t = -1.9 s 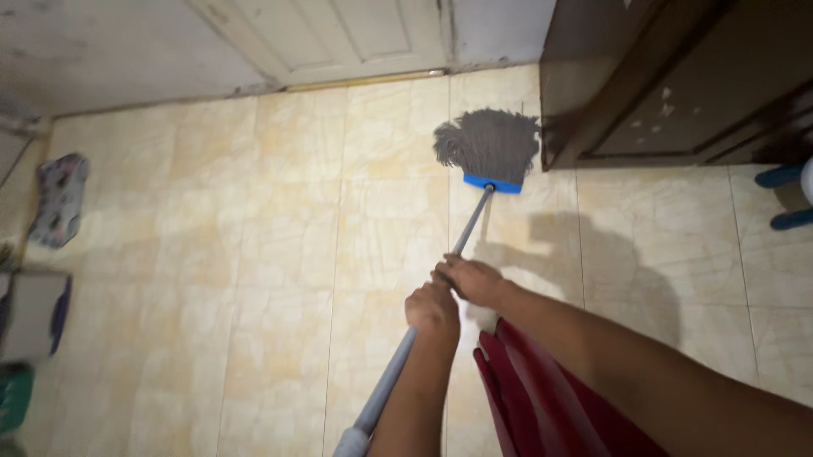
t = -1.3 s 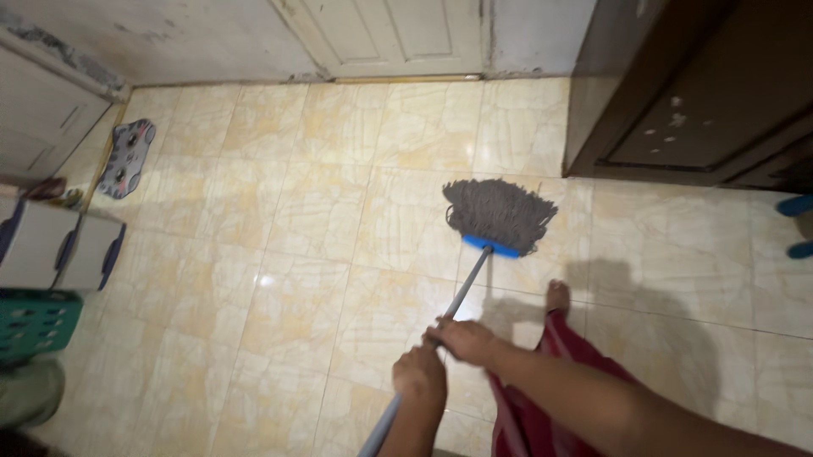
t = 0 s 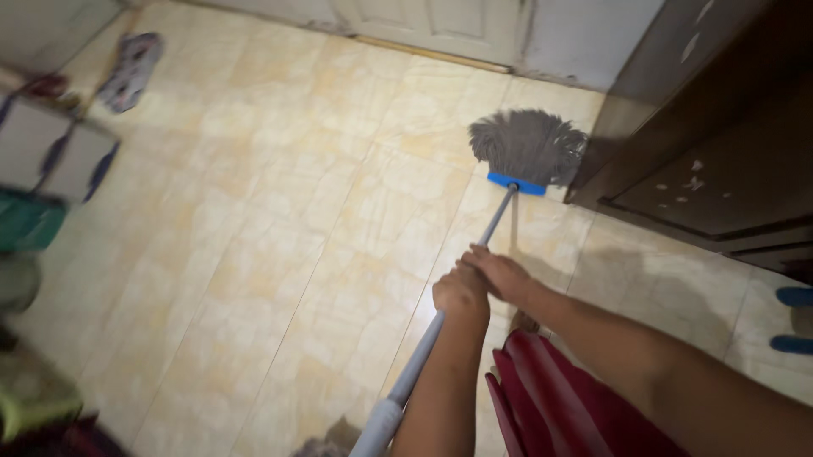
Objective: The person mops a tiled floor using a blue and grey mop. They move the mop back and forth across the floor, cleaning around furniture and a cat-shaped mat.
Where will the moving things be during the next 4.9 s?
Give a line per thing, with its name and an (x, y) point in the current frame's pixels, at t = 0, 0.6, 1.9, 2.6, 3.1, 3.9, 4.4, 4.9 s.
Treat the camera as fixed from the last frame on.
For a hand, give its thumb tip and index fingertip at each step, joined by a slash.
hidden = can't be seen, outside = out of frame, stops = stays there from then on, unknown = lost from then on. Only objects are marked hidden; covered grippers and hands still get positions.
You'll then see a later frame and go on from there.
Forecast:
blue and grey string mop: (514, 185) (470, 347) (482, 222) (474, 349) (475, 217) (457, 299) (461, 414) (444, 302)
left hand: (473, 290)/(461, 275) outside (467, 347)/(465, 323) outside (463, 331)/(462, 314) (472, 438)/(453, 397) outside (458, 439)/(447, 413)
right hand: (471, 252)/(464, 251) outside (477, 324)/(465, 318) outside (479, 311)/(468, 311) (469, 400)/(457, 395) outside (463, 408)/(451, 410)

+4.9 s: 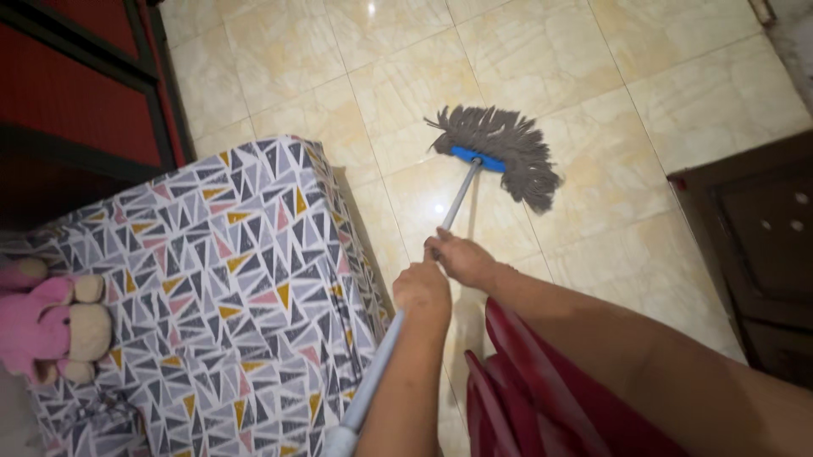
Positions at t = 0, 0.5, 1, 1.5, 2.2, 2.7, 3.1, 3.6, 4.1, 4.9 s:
blue and grey string mop: (478, 160) (471, 88) (433, 174) (373, 298) (304, 166) (334, 194) (373, 339) (396, 346) (465, 253) (442, 296)
left hand: (427, 270)/(424, 251) (446, 191)/(435, 171) (400, 291)/(391, 261) (321, 428)/(317, 400) (285, 285)/(272, 260) (293, 314)/(284, 286) outside/(281, 427) (248, 456)/(271, 410) (372, 323)/(378, 289) (318, 377)/(338, 338)
right hand: (439, 255)/(427, 252) (444, 179)/(439, 174) (404, 275)/(396, 262) (343, 403)/(319, 372) (301, 264)/(293, 254) (309, 291)/(297, 276) (294, 440)/(286, 422) (282, 430)/(283, 406) (380, 304)/(382, 289) (340, 359)/(337, 341)

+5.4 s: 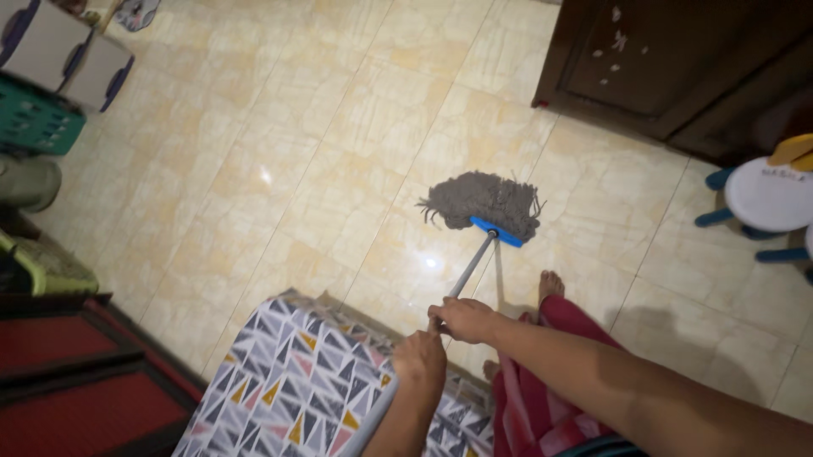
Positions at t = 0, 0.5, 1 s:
blue and grey string mop: (494, 232) (536, 144) (537, 169)
left hand: (427, 339)/(430, 314) (490, 245)/(481, 231) (502, 286)/(488, 251)
right hand: (438, 333)/(434, 320) (493, 234)/(488, 227) (504, 260)/(495, 255)

